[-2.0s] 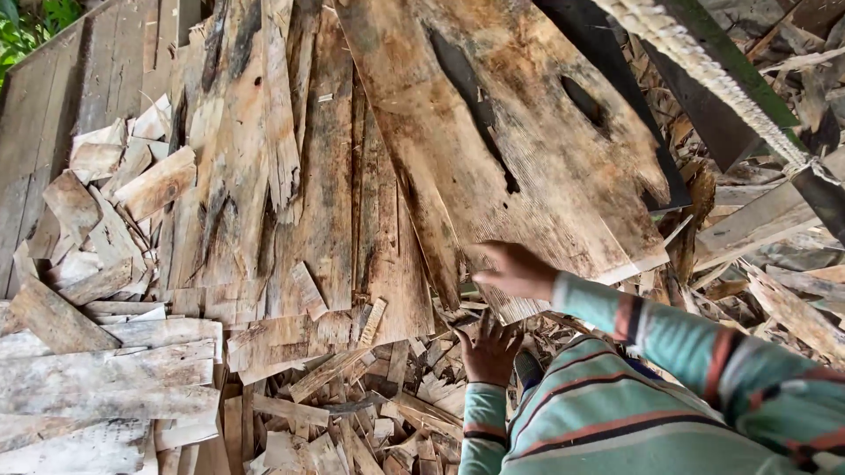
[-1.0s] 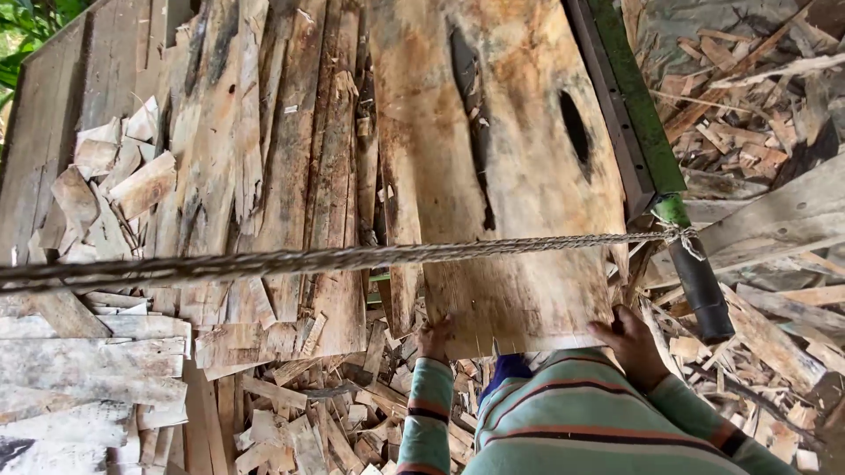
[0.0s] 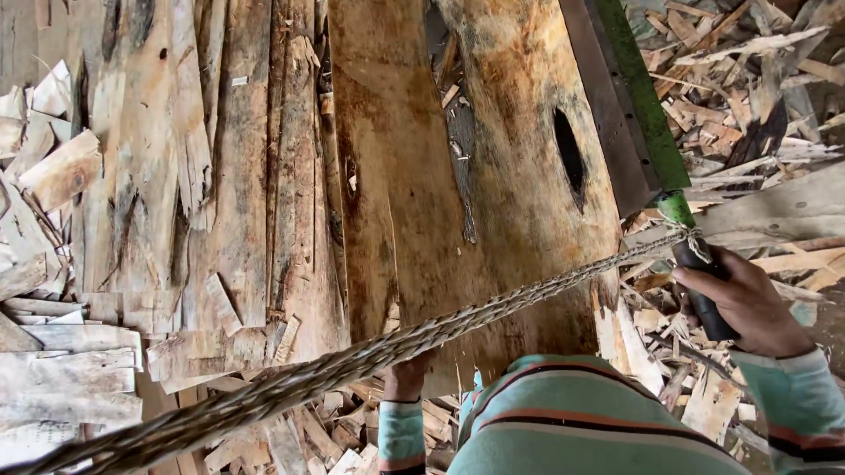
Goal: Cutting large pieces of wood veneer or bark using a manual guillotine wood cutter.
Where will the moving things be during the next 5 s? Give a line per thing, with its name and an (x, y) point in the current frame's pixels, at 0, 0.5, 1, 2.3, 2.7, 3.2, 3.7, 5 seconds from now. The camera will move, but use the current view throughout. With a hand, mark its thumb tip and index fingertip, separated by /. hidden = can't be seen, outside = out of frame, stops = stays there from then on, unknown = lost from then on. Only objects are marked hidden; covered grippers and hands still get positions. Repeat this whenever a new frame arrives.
green guillotine blade arm with black handle: (643, 125) (663, 122) (652, 118) (615, 155) (669, 110) (662, 138) stops
large veneer sheet with a long split: (482, 191) (479, 183) (491, 147) (481, 134) (486, 137) (495, 165) (489, 180) (454, 163)
left hand: (425, 354)/(431, 338) (431, 354)/(429, 343) (445, 271)/(444, 267) (445, 229)/(442, 222) (433, 240)/(441, 240) (455, 295)/(452, 284) (442, 296)/(446, 294) (394, 330)/(413, 313)
right hand: (684, 276)/(681, 275) (714, 273)/(708, 253) (691, 268)/(689, 255) (632, 294)/(645, 289) (692, 267)/(707, 275) (651, 265)/(640, 259) (619, 281)/(625, 275) (525, 292)/(519, 263)

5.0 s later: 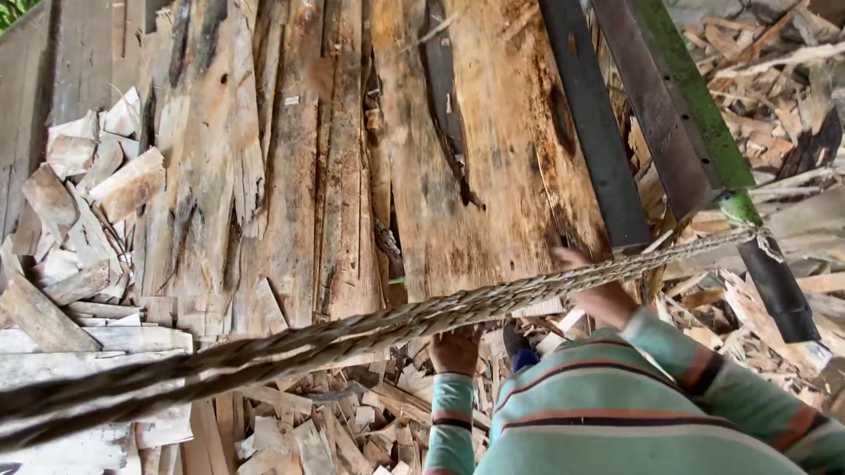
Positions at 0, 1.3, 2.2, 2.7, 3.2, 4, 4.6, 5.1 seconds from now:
green guillotine blade arm with black handle: (700, 132) (700, 132) (700, 132) (687, 128) (692, 133) (701, 112) stops
large veneer sheet with a long split: (488, 158) (530, 185) (535, 188) (518, 189) (532, 202) (534, 194) (512, 178) (516, 168)
left hand: (430, 324)/(449, 307) (467, 349)/(490, 336) (438, 308)/(456, 297) (432, 295)/(444, 289) (421, 291)/(440, 281) (427, 277)/(450, 273) (442, 250)/(451, 246) (452, 239)/(456, 235)
right hand: (562, 283)/(556, 255) (670, 287)/(665, 282) (726, 272)/(712, 265) (733, 242)/(719, 239) (713, 265)/(718, 250) (736, 268)/(740, 252) (732, 251)/(735, 238) (731, 261)/(733, 244)

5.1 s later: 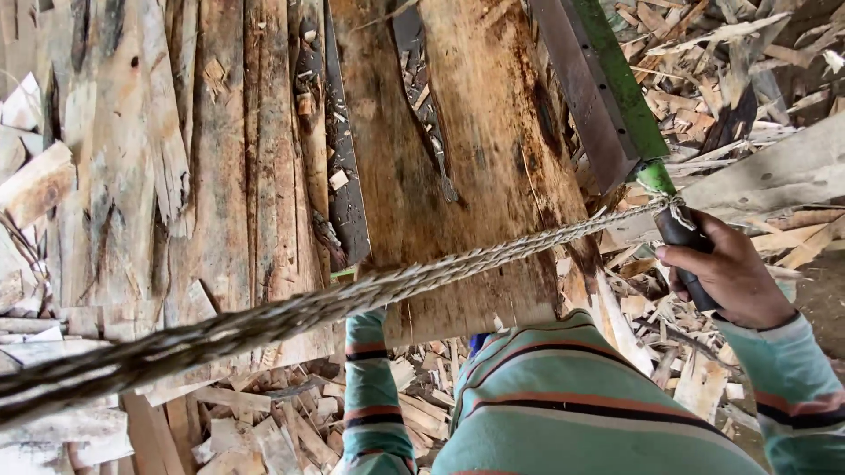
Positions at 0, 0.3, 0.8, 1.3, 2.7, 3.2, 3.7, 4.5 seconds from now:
green guillotine blade arm with black handle: (621, 106) (623, 105) (628, 119) (628, 125) (617, 106) (610, 95) (586, 105) (600, 124)
left hand: (398, 241)/(403, 237) (402, 243)/(405, 242) (399, 248)/(405, 253) (399, 242)/(407, 242) (405, 300)/(402, 280) (414, 284)/(413, 268) (427, 263)/(426, 260) (418, 213)/(411, 202)
right hand: (660, 256)/(662, 237) (665, 251)/(668, 232) (665, 254)/(669, 226) (659, 254)/(666, 235) (659, 243)/(661, 206) (665, 251)/(668, 218) (646, 257)/(648, 222) (638, 257)/(646, 222)

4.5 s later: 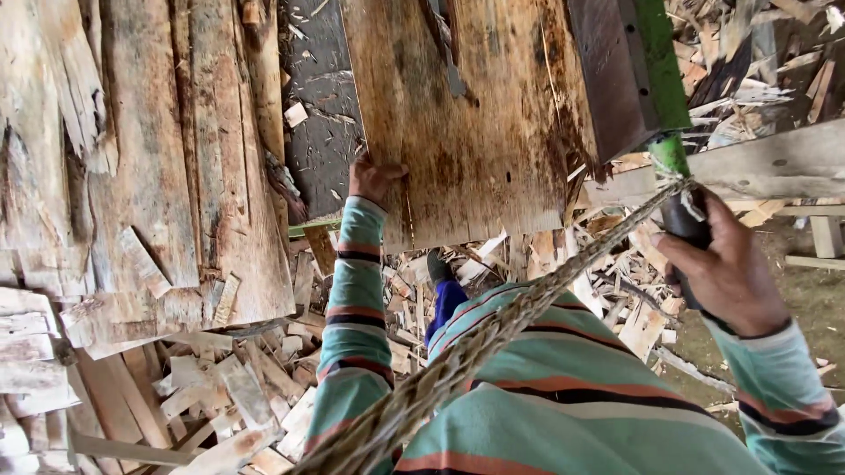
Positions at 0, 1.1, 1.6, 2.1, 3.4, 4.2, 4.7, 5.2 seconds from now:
green guillotine blade arm with black handle: (654, 86) (624, 83) (648, 34) stops
large veneer sheet with a long split: (469, 106) (456, 97) (479, 121) (466, 127) hidden hidden hidden hidden
left hand: (401, 166)/(393, 151) (400, 183)/(404, 179) (404, 214)/(413, 211) (440, 263)/(441, 252) (254, 383)/(248, 379) (551, 262)/(557, 240) (689, 327)/(699, 310) (701, 321)/(696, 294)
right hand: (651, 245)/(665, 205) (634, 249)/(657, 236) (569, 271)/(576, 263) (537, 280)/(539, 272) (356, 298)/(344, 281) (596, 283)/(585, 267) outside unknown

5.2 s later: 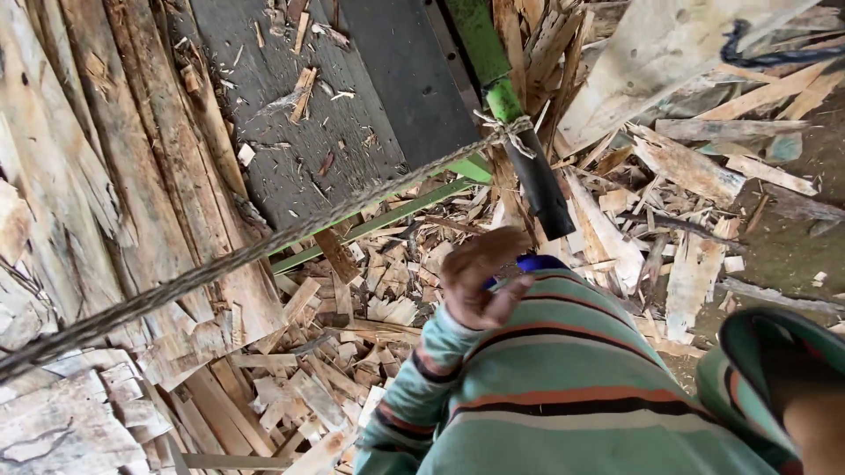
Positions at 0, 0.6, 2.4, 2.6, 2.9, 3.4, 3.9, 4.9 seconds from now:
narrow veneer strip with a dark knot: hidden hidden (513, 22) (517, 1) outside outside (355, 10) (376, 73)

